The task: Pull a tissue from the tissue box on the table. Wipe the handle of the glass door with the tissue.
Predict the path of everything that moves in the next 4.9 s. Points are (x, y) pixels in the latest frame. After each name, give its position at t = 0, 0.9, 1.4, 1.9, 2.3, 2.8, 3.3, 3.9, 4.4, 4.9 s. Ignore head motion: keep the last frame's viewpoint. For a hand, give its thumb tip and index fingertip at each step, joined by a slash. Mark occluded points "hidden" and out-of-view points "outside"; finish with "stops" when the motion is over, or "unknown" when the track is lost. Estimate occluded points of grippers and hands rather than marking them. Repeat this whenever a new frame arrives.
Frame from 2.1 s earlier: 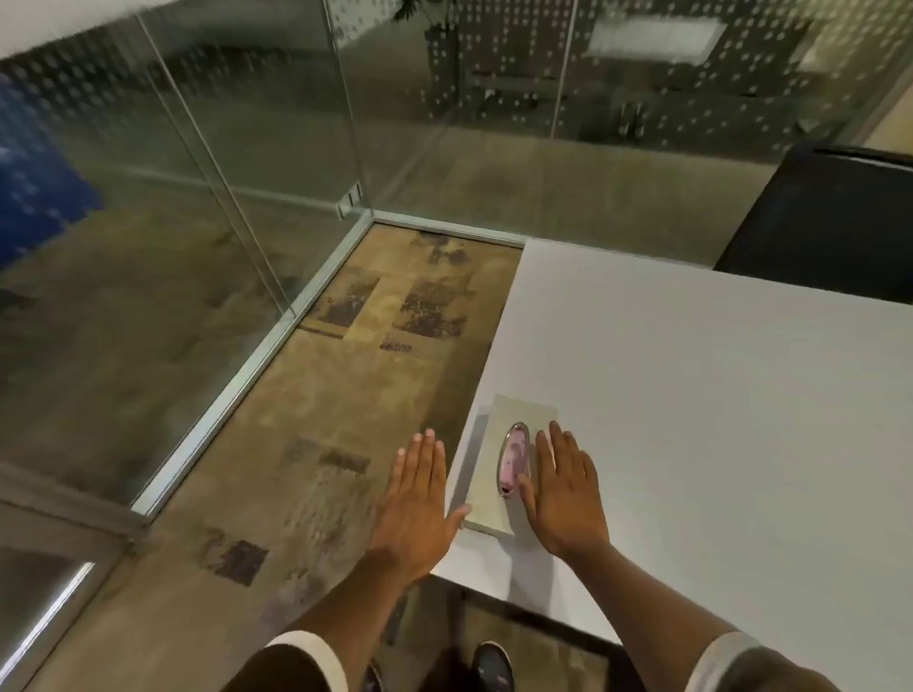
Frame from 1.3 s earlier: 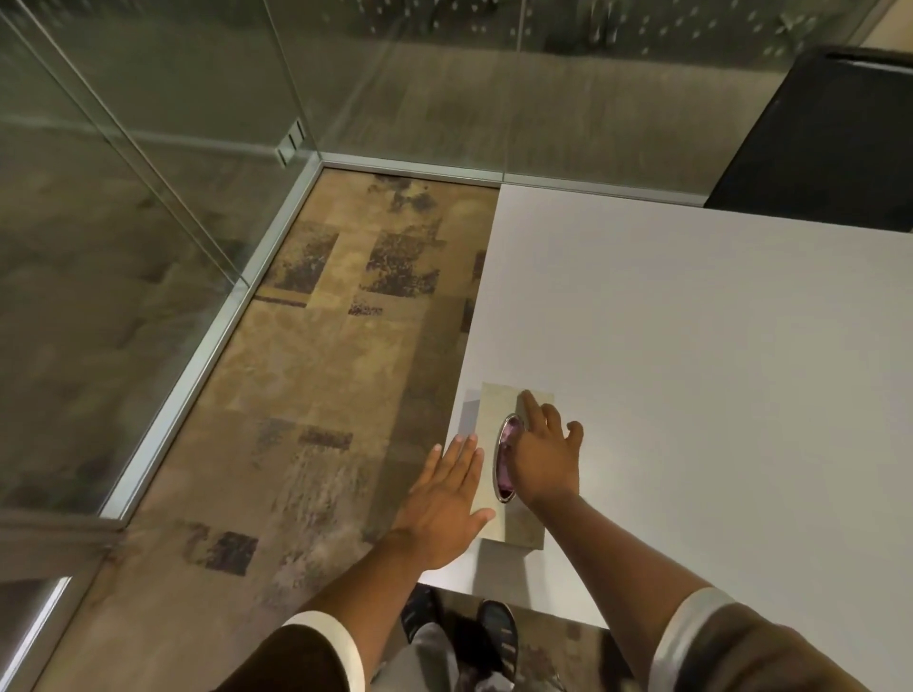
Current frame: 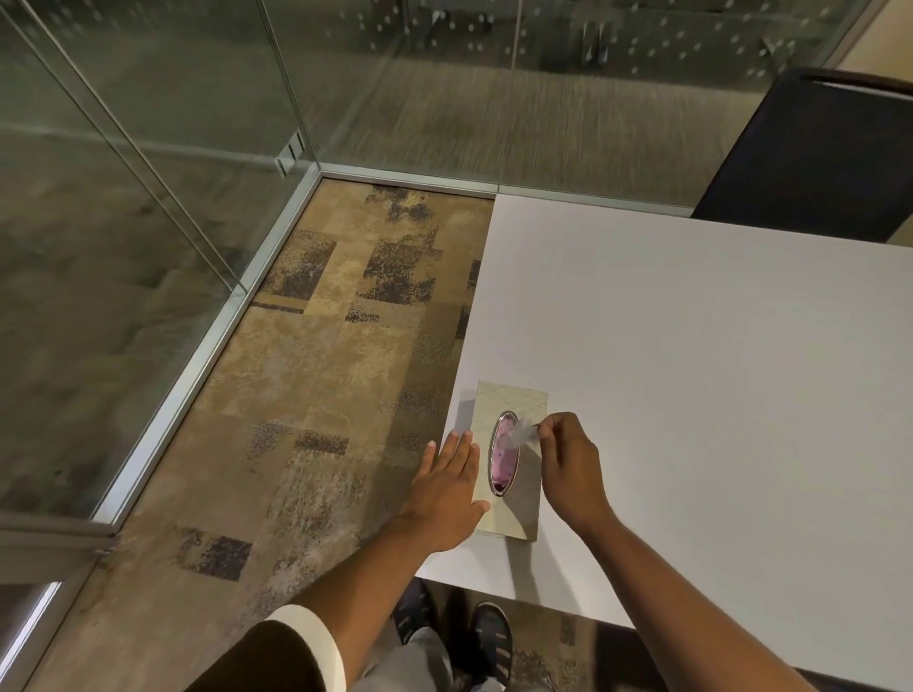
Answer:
small white tissue: (522, 434) (405, 476) (142, 542) outside outside outside outside outside outside outside
left hand: (487, 492)/(473, 435) (387, 479)/(396, 473) (124, 536)/(157, 517) outside outside outside outside unknown
right hand: (550, 427)/(545, 436) (438, 440)/(433, 449) (147, 555)/(147, 554) outside outside outside outside outside outside outside

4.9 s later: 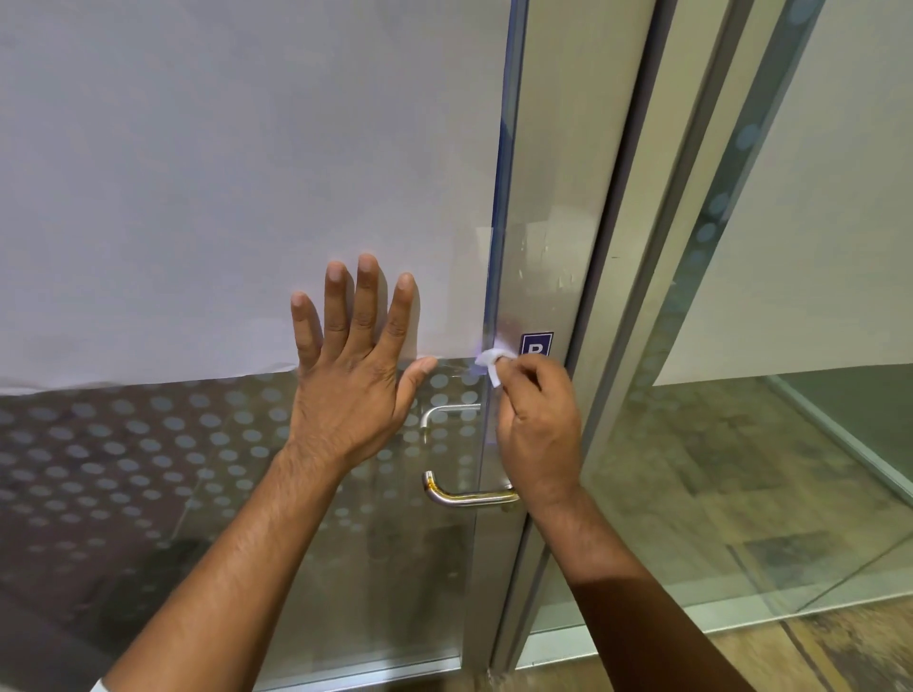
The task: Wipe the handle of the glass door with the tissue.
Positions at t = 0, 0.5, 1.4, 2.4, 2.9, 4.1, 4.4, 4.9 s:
small white tissue: (494, 362) (483, 395) (490, 399) (500, 407) (512, 381) (485, 376) (512, 334) (503, 418)
left hand: (430, 351)/(392, 270) (436, 356)/(393, 272) (437, 357)/(392, 270) (437, 358)/(394, 271) (429, 350)/(394, 271) (410, 301)/(391, 223) stops
right hand: (509, 376)/(500, 355) (501, 410)/(496, 401) (500, 419)/(495, 403) (500, 414)/(504, 404) (522, 379)/(511, 374) (502, 396)/(494, 385) (532, 339)/(520, 328) (513, 420)/(507, 411)

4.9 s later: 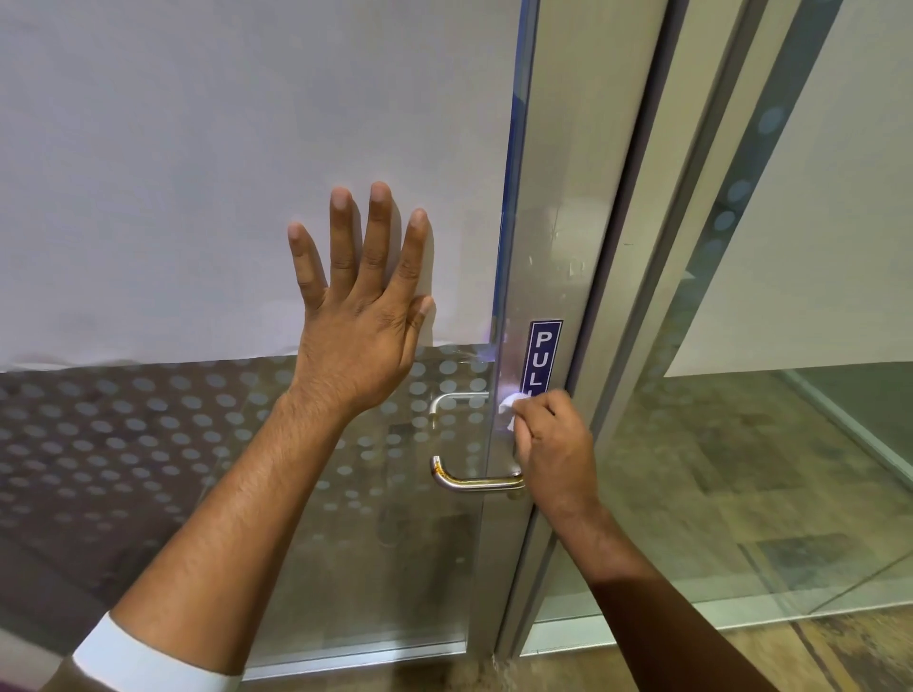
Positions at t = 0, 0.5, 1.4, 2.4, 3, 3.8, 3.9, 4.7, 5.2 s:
small white tissue: (511, 405) (517, 384) (501, 372) (516, 462) (519, 478) (487, 488) (497, 473) (480, 483) (446, 486)
left hand: (416, 283)/(396, 207) (417, 283)/(397, 207) (418, 283)/(399, 206) (416, 280)/(391, 207) (419, 285)/(396, 208) (418, 287)/(397, 211) (417, 287)/(394, 209) (403, 309)/(382, 226) (404, 319)/(384, 238)
right hand: (521, 407)/(515, 398) (528, 387)/(520, 380) (522, 380)/(511, 372) (537, 479)/(519, 466) (539, 486)/(522, 493) (491, 475)/(482, 466) (500, 463)/(494, 456) (485, 467)/(487, 468) (438, 472)/(442, 475)

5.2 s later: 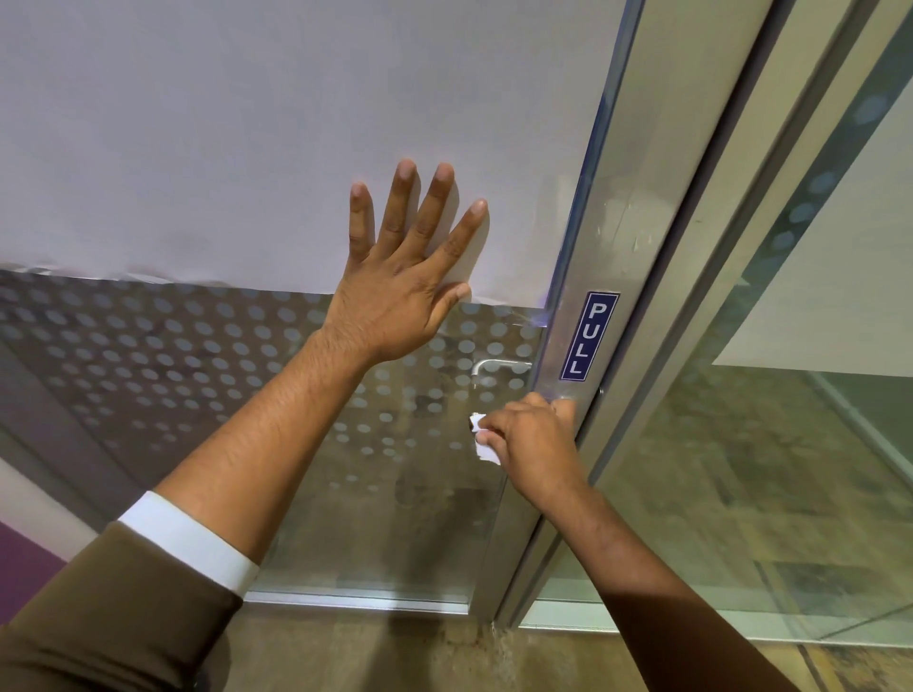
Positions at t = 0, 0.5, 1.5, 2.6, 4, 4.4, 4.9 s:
small white tissue: (484, 439) (494, 440) (468, 434) (483, 392) (467, 412) stops
left hand: (468, 274)/(461, 194) (447, 277)/(434, 197) stops
right hand: (478, 425)/(481, 429) (496, 439)/(489, 429) (473, 428)/(480, 434) (482, 383)/(493, 394) (469, 408)/(482, 428) (470, 398)/(479, 417) (471, 401)/(477, 422)

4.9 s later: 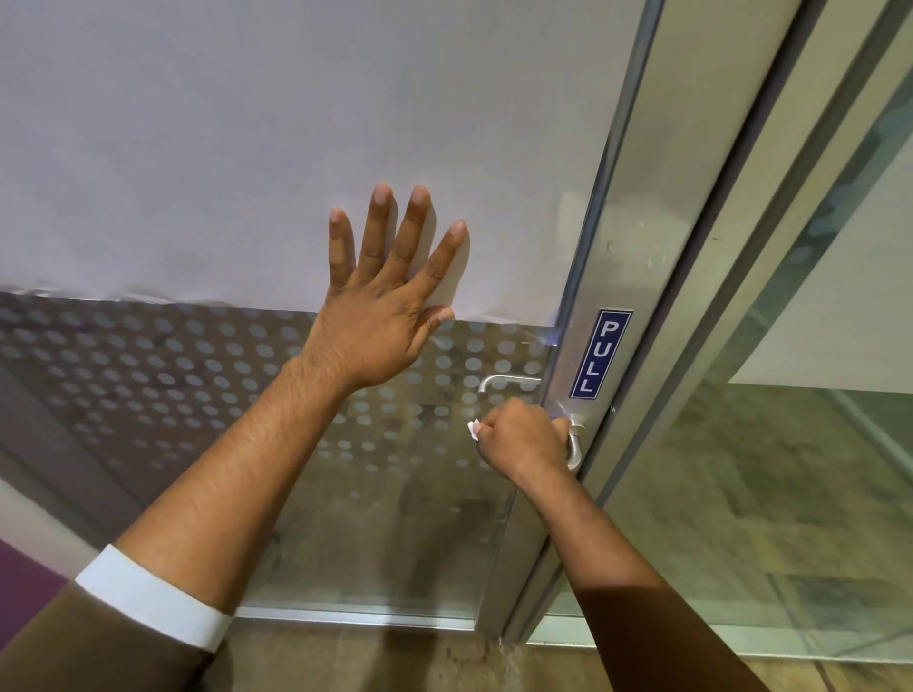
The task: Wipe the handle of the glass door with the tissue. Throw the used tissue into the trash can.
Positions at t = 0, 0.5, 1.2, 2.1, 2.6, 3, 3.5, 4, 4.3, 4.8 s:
small white tissue: (475, 429) (511, 462) (545, 465) (562, 456) (561, 459) (527, 460) (419, 501) (250, 605) (121, 675) outside
left hand: (450, 298)/(442, 218) (452, 298)/(442, 216) (453, 298)/(443, 215) (456, 299)/(443, 212) (456, 300)/(444, 213) (442, 329)/(417, 249) (331, 489)/(299, 424) (158, 659)/(100, 608) outside outside
right hand: (478, 420)/(484, 441) (513, 465)/(511, 460) (553, 474)/(550, 457) (573, 467)/(560, 453) (571, 467)/(560, 454) (544, 481)/(529, 456) (423, 499)/(416, 511) (262, 612)/(254, 614) (132, 682)/(119, 681) outside

